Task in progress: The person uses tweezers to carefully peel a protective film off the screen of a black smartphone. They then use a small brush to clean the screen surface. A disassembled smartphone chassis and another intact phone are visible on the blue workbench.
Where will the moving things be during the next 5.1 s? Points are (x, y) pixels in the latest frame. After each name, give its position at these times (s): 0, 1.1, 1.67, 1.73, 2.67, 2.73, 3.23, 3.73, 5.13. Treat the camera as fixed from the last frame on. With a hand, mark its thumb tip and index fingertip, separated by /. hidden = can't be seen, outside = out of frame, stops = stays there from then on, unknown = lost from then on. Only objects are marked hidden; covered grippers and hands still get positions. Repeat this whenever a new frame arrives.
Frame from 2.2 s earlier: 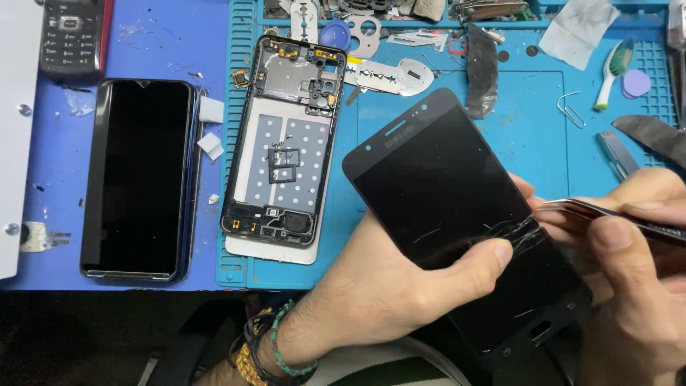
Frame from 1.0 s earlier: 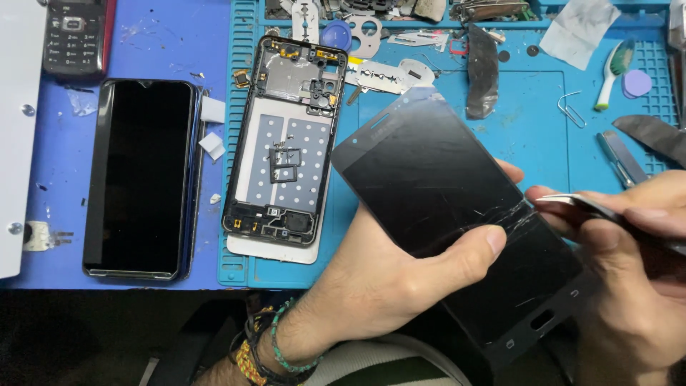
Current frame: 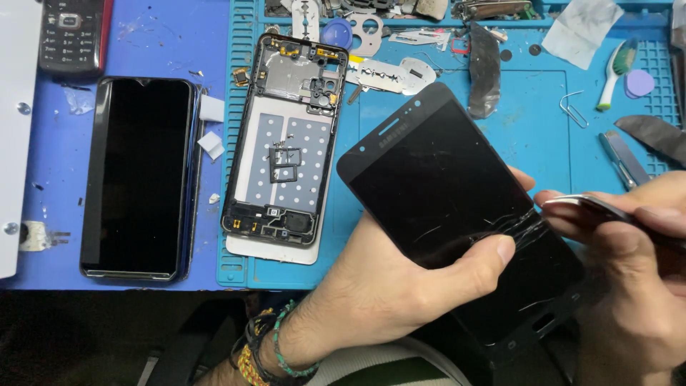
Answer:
cracked black phone screen: (463, 220) (462, 225) (433, 236) (401, 249) (112, 384) (112, 379) (195, 357) outside outside
black tweezers: (622, 218) (637, 197) outside (664, 210) (637, 218) stops
left hand: (497, 254)/(521, 190) (491, 253)/(515, 186) (481, 283)/(492, 227) (460, 305)/(459, 261) (281, 363)/(237, 279) (266, 366)/(218, 282) outside/(210, 303) outside outside/(371, 363)
right hand: (625, 232)/(650, 203) (637, 212)/(660, 188) (655, 223)/(657, 212) (645, 242)/(671, 215) outside outside outside outside outside

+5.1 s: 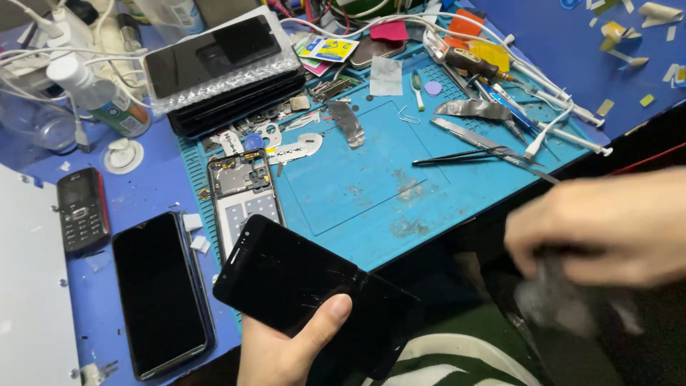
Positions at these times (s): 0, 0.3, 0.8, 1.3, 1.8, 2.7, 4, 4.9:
cracked black phone screen: (316, 297) (349, 296) (363, 193) (346, 186) (356, 183) stops
small green and white toothbrush: (417, 90) (417, 90) (419, 88) (431, 95) (438, 185) (415, 204) (408, 214) (410, 206)
crumpled gray cloth: (566, 300) (534, 15) (470, 74) stops
left hand: (337, 307)/(320, 276) (359, 298)/(333, 263) (367, 187)/(357, 162) (349, 177)/(352, 160) (362, 185)/(357, 201) (361, 184)/(358, 202) (361, 189)/(358, 196) (364, 189)/(360, 205)
right hand: (580, 269)/(547, 278) (570, 7)/(578, 13) (420, 91)/(422, 75) (430, 91)/(428, 82) (422, 164)/(413, 159) (411, 178)/(403, 179) (405, 186)/(401, 187) (404, 171)/(401, 170)

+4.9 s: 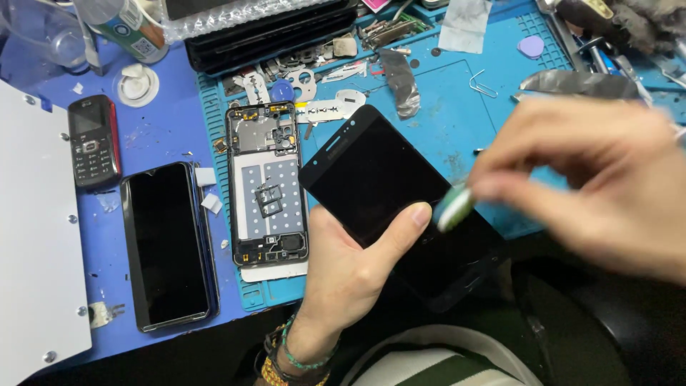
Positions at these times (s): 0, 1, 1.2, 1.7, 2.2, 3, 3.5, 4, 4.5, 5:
cracked black phone screen: (402, 206) (398, 205) (397, 207) (371, 176) (374, 160) (380, 176) (381, 172) (383, 173) (384, 168) (387, 167)
small green and white toothbrush: (461, 202) (459, 186) (464, 172) (501, 161) (413, 198) (424, 200) (411, 220) (411, 215) (425, 176) (419, 215)
left hand: (418, 213)/(408, 235) (410, 209)/(406, 219) (408, 211)/(406, 202) (352, 186)/(383, 175) (376, 188)/(379, 241) (378, 196)/(411, 211) (379, 197)/(405, 196) (380, 196)/(405, 213) (387, 203)/(410, 227) (385, 200)/(407, 235)
right hand: (483, 190)/(480, 189) (483, 170)/(473, 172) (483, 159)/(478, 156) (524, 150)/(527, 135) (440, 187)/(433, 186) (447, 180)/(441, 181) (438, 210)/(428, 201) (436, 207)/(427, 200) (442, 197)/(437, 191) (452, 181)/(447, 174)

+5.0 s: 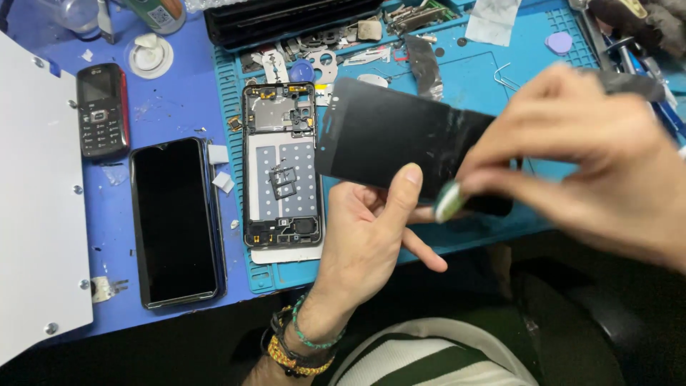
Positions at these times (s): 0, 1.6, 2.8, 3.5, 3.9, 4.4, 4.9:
cracked black phone screen: (418, 145) (422, 155) (421, 157) (435, 165) (470, 205) (440, 232) (426, 197)
black tweezers: (545, 156) (545, 156) hidden hidden hidden (538, 139) (584, 120)
small green and white toothbrush: (452, 197) (621, 77) stops
left hand: (415, 179)/(431, 218) (417, 179)/(446, 178) (417, 177)/(447, 175) (445, 220)/(456, 247) (410, 300)/(412, 242) (401, 298)/(408, 324) (391, 270)/(412, 293)
right hand: (486, 164)/(483, 157) (632, 98)/(622, 106) (536, 165)/(522, 179) (540, 175)/(523, 176) (566, 201)/(541, 194) (545, 167)/(550, 147) (577, 140)/(584, 113)

